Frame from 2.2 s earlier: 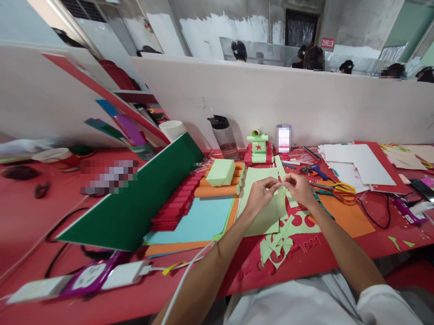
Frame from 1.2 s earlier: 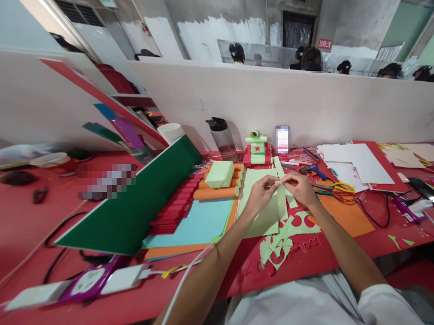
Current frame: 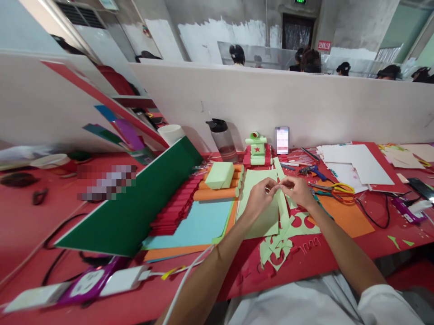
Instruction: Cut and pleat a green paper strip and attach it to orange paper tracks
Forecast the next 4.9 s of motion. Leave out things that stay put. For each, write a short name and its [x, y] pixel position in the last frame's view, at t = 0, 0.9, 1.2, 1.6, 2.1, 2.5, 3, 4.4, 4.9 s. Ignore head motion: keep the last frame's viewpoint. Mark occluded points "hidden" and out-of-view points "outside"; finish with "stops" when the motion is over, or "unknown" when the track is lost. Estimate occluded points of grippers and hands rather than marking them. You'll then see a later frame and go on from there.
light green paper strip: [282, 205] [283, 200] [280, 199] [280, 199] [280, 199] [281, 200] [281, 202] [282, 196] [282, 197]

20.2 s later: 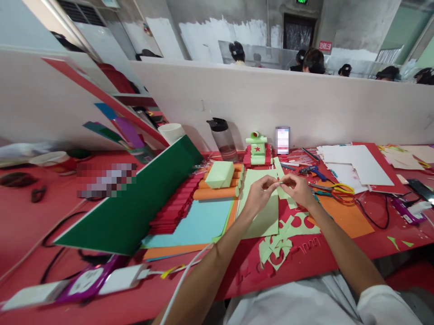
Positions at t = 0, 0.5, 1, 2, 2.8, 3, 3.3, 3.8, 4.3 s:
light green paper strip: [281, 190] [280, 186] [280, 186] [282, 193] [279, 183] stops

